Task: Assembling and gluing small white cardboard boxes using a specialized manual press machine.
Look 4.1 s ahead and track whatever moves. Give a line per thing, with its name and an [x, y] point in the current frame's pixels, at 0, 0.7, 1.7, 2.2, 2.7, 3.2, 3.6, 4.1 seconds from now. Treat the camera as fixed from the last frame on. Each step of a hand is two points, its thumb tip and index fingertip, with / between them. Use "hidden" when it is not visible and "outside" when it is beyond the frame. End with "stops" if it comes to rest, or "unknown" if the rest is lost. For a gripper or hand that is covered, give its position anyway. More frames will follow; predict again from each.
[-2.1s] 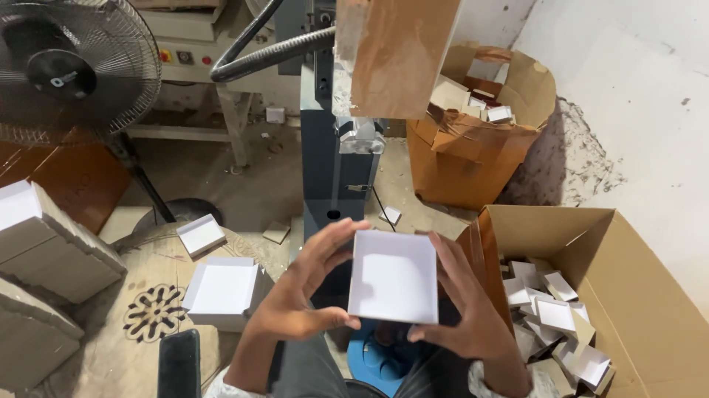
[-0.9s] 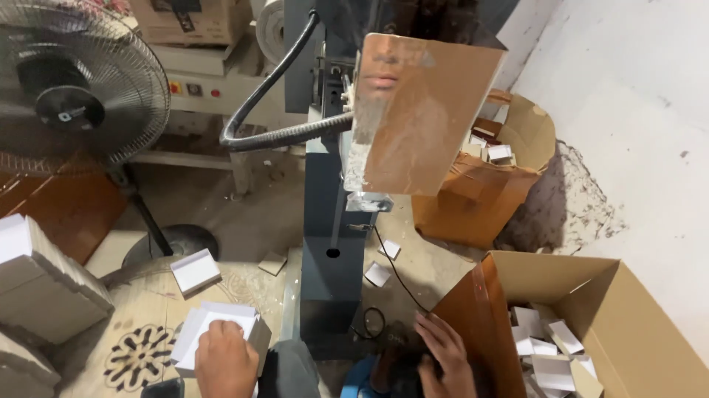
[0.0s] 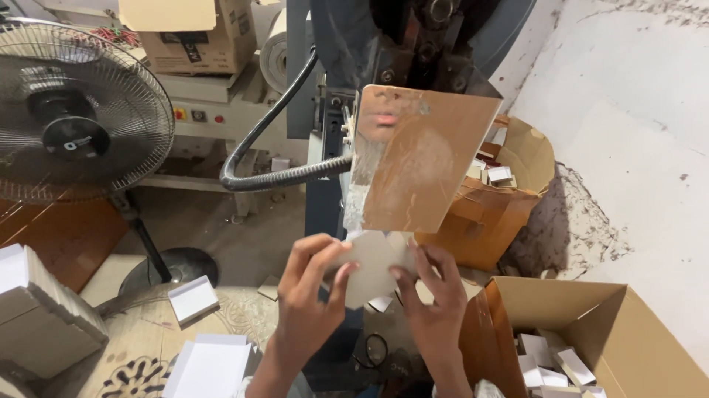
small white cardboard box: [372, 266] [375, 252] [377, 253] [374, 252] [376, 249] [371, 253] [380, 263] outside
left hand: [351, 262]/[343, 242] [345, 244]/[349, 229] [347, 248]/[353, 229] [343, 251]/[345, 231] [363, 266]/[386, 250] [338, 253]/[343, 230] [356, 309]/[329, 234] outside/[364, 331]
right hand: [391, 272]/[409, 247] [399, 251]/[403, 237] [396, 254]/[400, 229] [397, 255]/[403, 232] [398, 262]/[402, 234] [391, 252]/[396, 228] [396, 289]/[394, 270] outside/[441, 386]

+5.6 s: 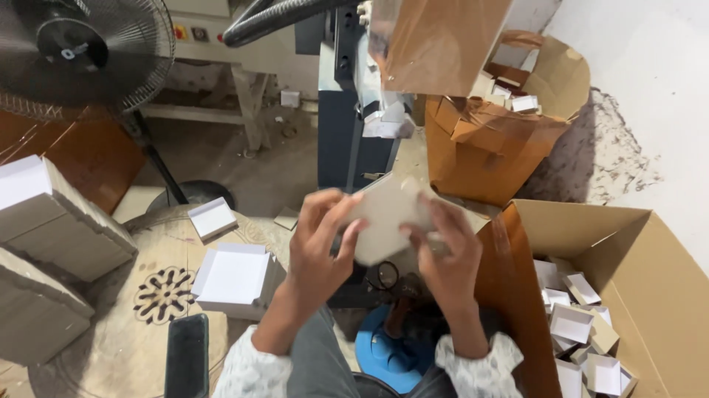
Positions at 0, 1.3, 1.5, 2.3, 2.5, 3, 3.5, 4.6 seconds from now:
small white cardboard box: [390, 218] [393, 134] [391, 134] [374, 167] [368, 168] [381, 148] [379, 149] [390, 138]
left hand: [359, 221]/[356, 194] [358, 141]/[376, 115] [350, 144]/[373, 109] [337, 181]/[358, 158] [335, 184]/[358, 161] [345, 134]/[354, 112] [347, 143]/[354, 117] [365, 150]/[394, 126]
right hand: [409, 230]/[420, 198] [419, 148]/[423, 115] [419, 142]/[422, 112] [429, 138]/[432, 119] [391, 116]/[403, 102] [405, 153]/[411, 123] [406, 151]/[410, 130] [417, 151]/[425, 125]

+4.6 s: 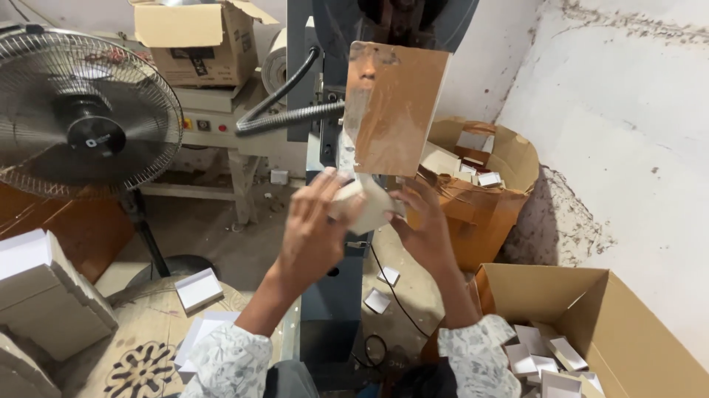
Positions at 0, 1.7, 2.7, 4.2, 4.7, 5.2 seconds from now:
small white cardboard box: [364, 205] [361, 370] [374, 396] [439, 381] [438, 386] [437, 392]
left hand: [342, 213]/[364, 195] outside/[327, 324] outside/[358, 358] outside/[325, 352] [243, 343]/[241, 338] [246, 336]/[239, 334]
right hand: [386, 215]/[392, 194] [488, 332]/[487, 323] outside/[444, 359] outside/[442, 370] unknown

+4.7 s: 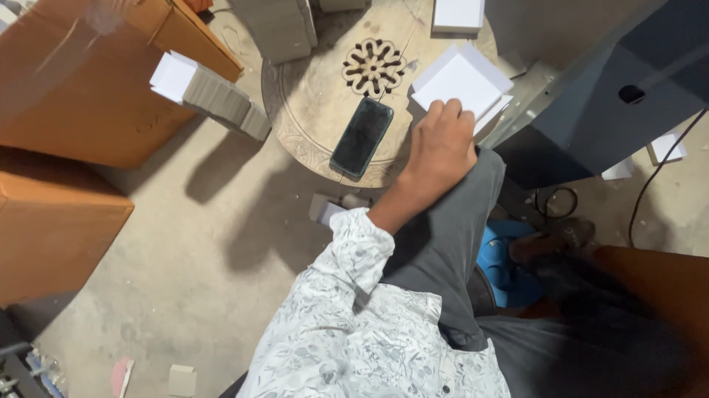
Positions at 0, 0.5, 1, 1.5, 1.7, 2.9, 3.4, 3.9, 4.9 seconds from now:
small white cardboard box: [619, 345] [629, 358] [641, 376] [649, 381] [641, 377] [570, 309] [564, 318] [568, 353] [584, 327]
left hand: [465, 137]/[466, 130] [466, 132]/[462, 124] [550, 352]/[596, 258] [572, 393]/[636, 300] [562, 381]/[630, 281] [537, 348]/[585, 274] [528, 350]/[580, 276] [504, 359]/[575, 286] [524, 336]/[592, 257]

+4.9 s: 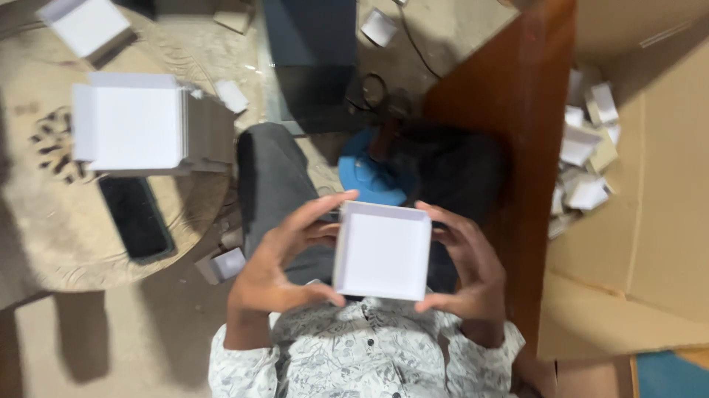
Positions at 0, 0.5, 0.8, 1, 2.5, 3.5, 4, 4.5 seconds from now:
small white cardboard box: [382, 251] [553, 212] hidden hidden hidden hidden hidden hidden
small white cardboard box: [130, 124] [119, 123] [146, 109] [342, 106] outside outside outside outside
left hand: [342, 309]/[333, 197] [180, 138]/[166, 141] [191, 137]/[188, 136] [274, 99]/[271, 90] outside outside outside outside
right hand: [417, 314]/[440, 212] [560, 221]/[647, 208] [439, 172]/[459, 138] [362, 128]/[389, 64] outside outside outside outside

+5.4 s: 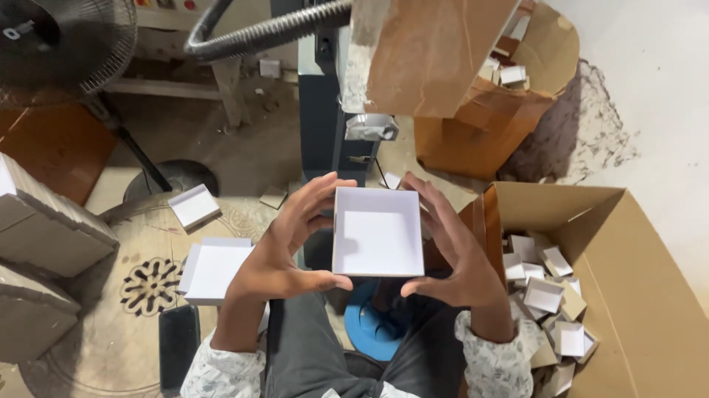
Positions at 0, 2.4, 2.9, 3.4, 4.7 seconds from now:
small white cardboard box: [216, 270] [205, 268] [256, 279] [349, 156] [344, 147]
left hand: [347, 291]/[330, 175] [246, 286]/[238, 280] [232, 283]/[233, 281] [310, 160]/[306, 136] [307, 140]/[309, 116]

